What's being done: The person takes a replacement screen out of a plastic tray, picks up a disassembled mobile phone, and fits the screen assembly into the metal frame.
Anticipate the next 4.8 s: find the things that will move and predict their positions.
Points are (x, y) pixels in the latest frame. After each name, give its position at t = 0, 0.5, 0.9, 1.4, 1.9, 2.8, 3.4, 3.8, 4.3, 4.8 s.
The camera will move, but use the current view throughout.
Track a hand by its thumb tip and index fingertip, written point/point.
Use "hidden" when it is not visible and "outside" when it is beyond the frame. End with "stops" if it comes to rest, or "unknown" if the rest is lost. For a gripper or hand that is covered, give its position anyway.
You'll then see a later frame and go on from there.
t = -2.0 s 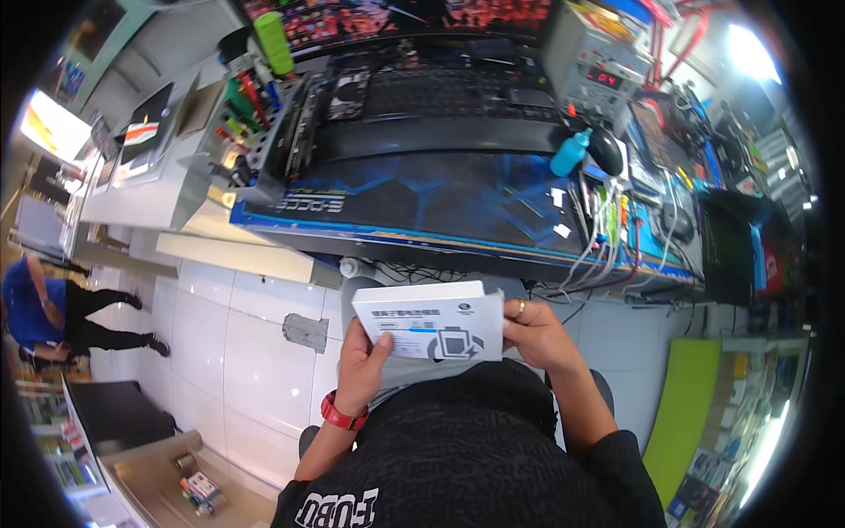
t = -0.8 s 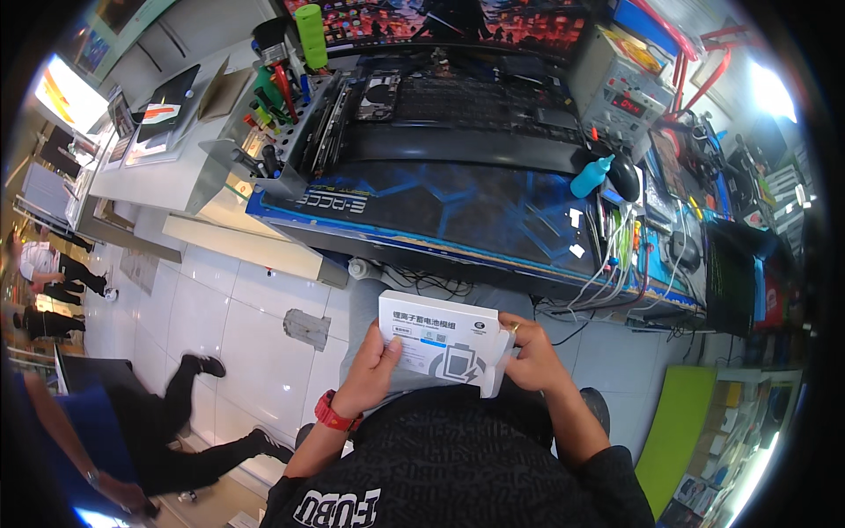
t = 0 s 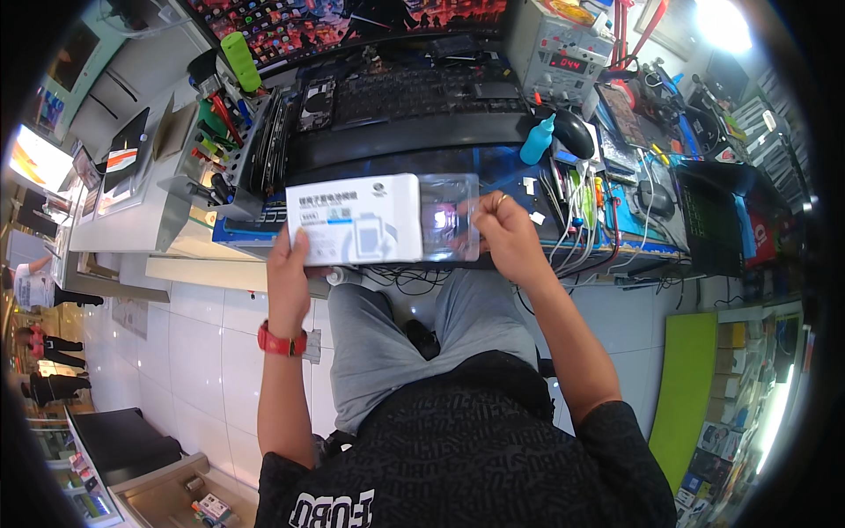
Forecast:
white cardboard battery box: (354, 222) (350, 190) stops
clear plastic tray: (446, 218) (487, 187) (387, 304) (386, 325) (392, 325) (408, 307) (425, 334) (429, 333) (443, 325) (414, 331)
phone battery with blue film: (442, 219) (484, 187) (390, 302) (396, 325) (400, 329) (416, 313) (434, 343) (437, 342) (452, 331) (418, 340)
pink backing film: (446, 219) (484, 187) hidden hidden hidden hidden hidden hidden hidden hidden
left hand: (301, 231)/(308, 219) (302, 206)/(276, 197) (326, 296)/(385, 264) (320, 307)/(394, 267) (324, 308)/(407, 273) (298, 327)/(378, 295) (413, 364)/(415, 340) (414, 361)/(418, 342) (426, 347)/(432, 326) (385, 342)/(396, 324)
right hand: (472, 216)/(471, 217) (537, 204)/(528, 202) (443, 340)/(450, 342) (410, 385)/(410, 335) (411, 380)/(420, 308) (461, 308)/(454, 294) (461, 312)/(468, 283) (464, 316)/(479, 296) (471, 305)/(474, 292) (470, 315)/(459, 286)

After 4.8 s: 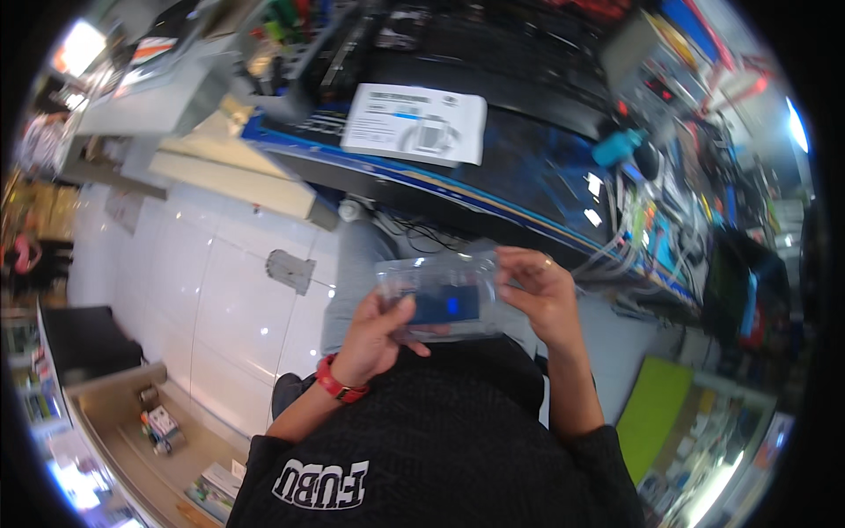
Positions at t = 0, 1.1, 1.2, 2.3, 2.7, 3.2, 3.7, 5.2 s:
white cardboard battery box: (415, 124) (415, 124) (415, 124) (415, 124) (415, 124) (420, 121) (430, 214) (392, 325)
clear plastic tray: (440, 293) (437, 285) (435, 283) (411, 122) (459, 133) (522, 254) (460, 294) (397, 280)
phone battery with blue film: (441, 304) (444, 313) (442, 314) (521, 171) (524, 172) stops
left hand: (408, 296)/(419, 280) (384, 282)/(410, 265) (382, 280)/(408, 263) (388, 104)/(357, 101) (415, 114)/(410, 101) (426, 180)/(442, 98) (426, 266)/(396, 159) (372, 334)/(369, 326)
right hand: (501, 294)/(501, 261) (465, 327)/(466, 287) (467, 323)/(467, 290) (533, 173)/(553, 159) (502, 141)/(496, 138) (568, 265)/(565, 248) (472, 312)/(473, 294) (438, 264)/(433, 259)

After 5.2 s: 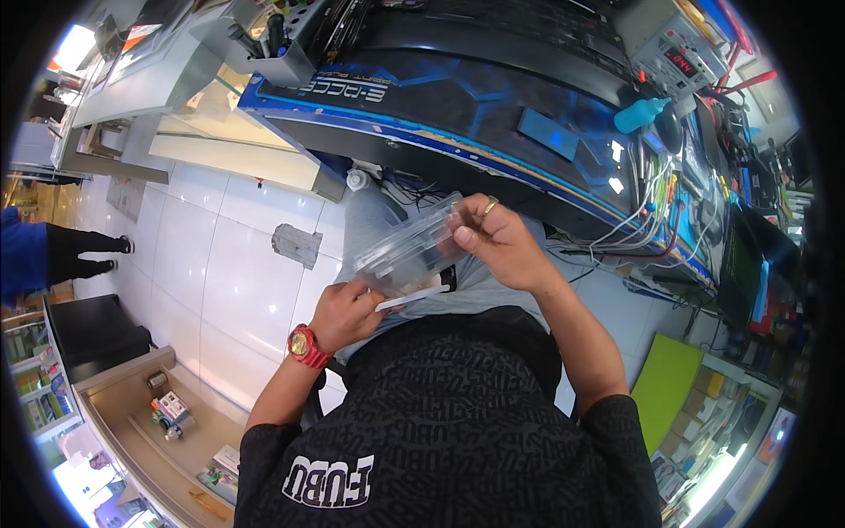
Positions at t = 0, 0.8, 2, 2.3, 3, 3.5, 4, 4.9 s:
white cardboard battery box: (407, 296) (407, 285) (391, 285) (392, 287) (393, 292) (390, 290) (396, 289) (409, 210)
left hand: (385, 306)/(382, 297) (390, 283)/(369, 251) (359, 254)/(366, 250) (366, 258)/(369, 256) (371, 253)/(372, 260) (372, 252)/(377, 243) (375, 253)/(376, 251) (393, 271)/(340, 182)
right hand: (455, 228)/(450, 223) (416, 234)/(412, 223) (410, 249)/(416, 248) (411, 257)/(412, 251) (408, 261)/(405, 259) (402, 260)/(399, 254) (408, 270)/(401, 253) (441, 153)/(438, 164)

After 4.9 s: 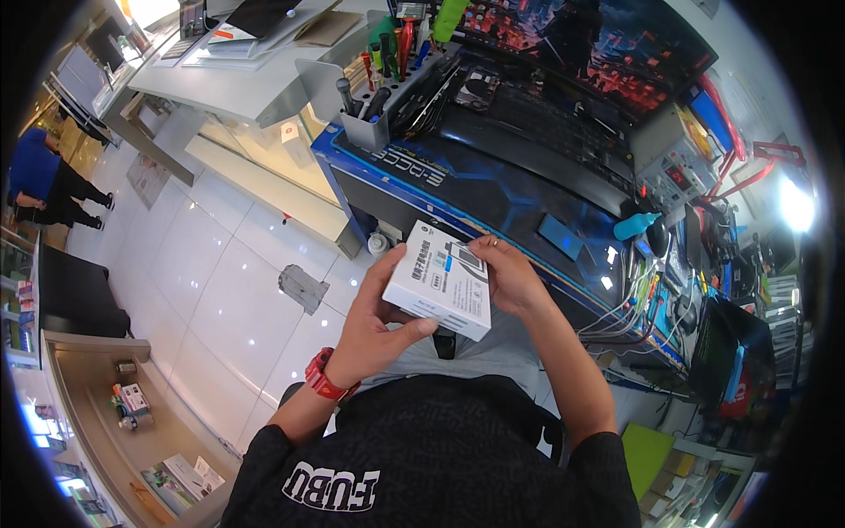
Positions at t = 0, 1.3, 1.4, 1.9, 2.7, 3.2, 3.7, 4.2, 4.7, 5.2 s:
white cardboard battery box: (442, 280) outside outside hidden hidden hidden hidden hidden hidden hidden
disassembled phone frame: (477, 88) (477, 88) (477, 88) (477, 88) (477, 88) (477, 88) (477, 88) (477, 88) (474, 89) (463, 99)
left hand: (429, 324)/(398, 245) (424, 351)/(420, 316) (424, 348)/(417, 318) (419, 341)/(410, 316) (408, 333)/(404, 310) (404, 334)/(402, 314) (471, 291)/(467, 279) (476, 280)/(475, 267) (447, 293)/(443, 283) (406, 303)/(404, 295)

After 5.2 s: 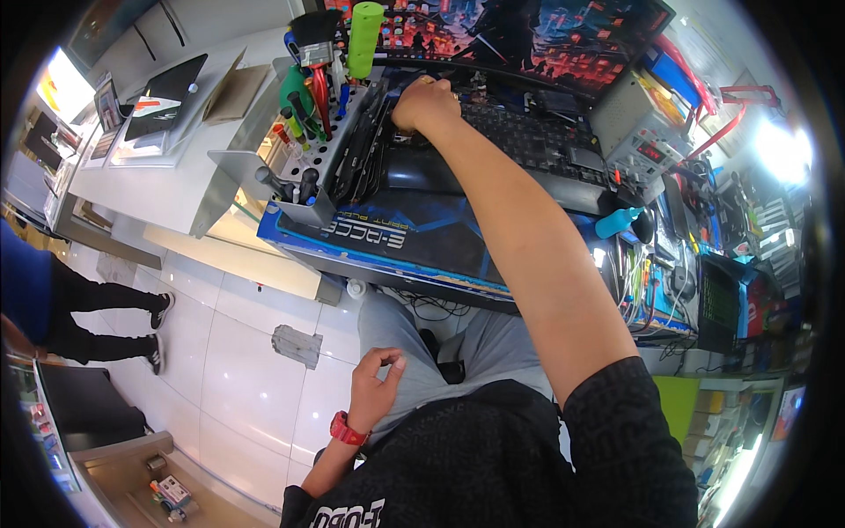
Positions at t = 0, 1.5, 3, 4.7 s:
phone battery with blue film: (538, 261) (538, 261) (538, 274) (496, 298)
disassembled phone frame: (404, 127) (462, 243) (473, 246) (473, 246)
left hand: (403, 361)/(399, 353) (437, 329)/(433, 316) (498, 306)/(488, 288) (468, 300)/(477, 298)
right hand: (402, 115)/(437, 80) (459, 243)/(444, 209) (541, 282)/(544, 279) (490, 329)/(498, 287)

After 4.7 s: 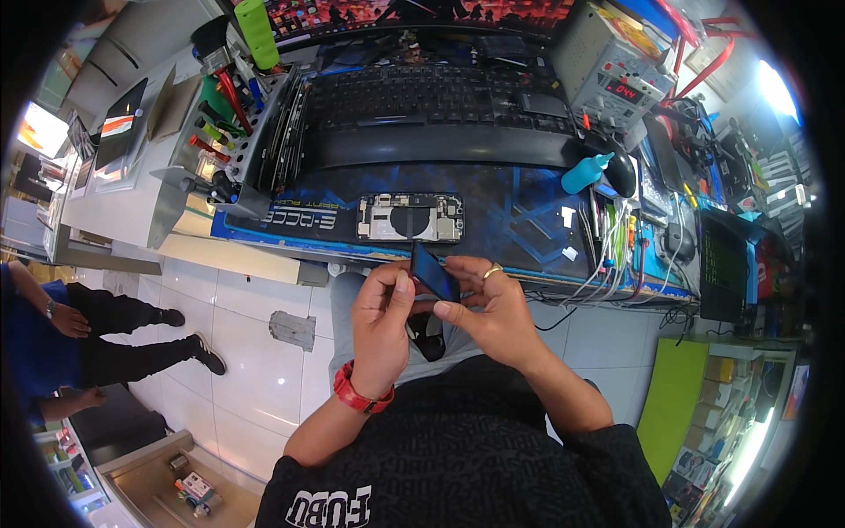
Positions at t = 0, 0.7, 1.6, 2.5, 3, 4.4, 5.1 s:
phone battery with blue film: (433, 273) (436, 278) (402, 315) (392, 338) (376, 345) (382, 281) (413, 253)
pink backing film: hidden hidden (414, 311) (427, 321) (412, 226) hidden hidden
left hand: (400, 279)/(415, 274) (406, 287)/(413, 275) (373, 274)/(417, 265) (382, 341)/(418, 289) (366, 347)/(393, 299) (340, 273)/(344, 257) (384, 250)/(380, 242)
right hand: (434, 307)/(446, 259) (446, 302)/(461, 255) (429, 327)/(429, 327) (445, 303)/(454, 302) (443, 229)/(454, 233) (410, 310)/(413, 288) (440, 272)/(440, 252)

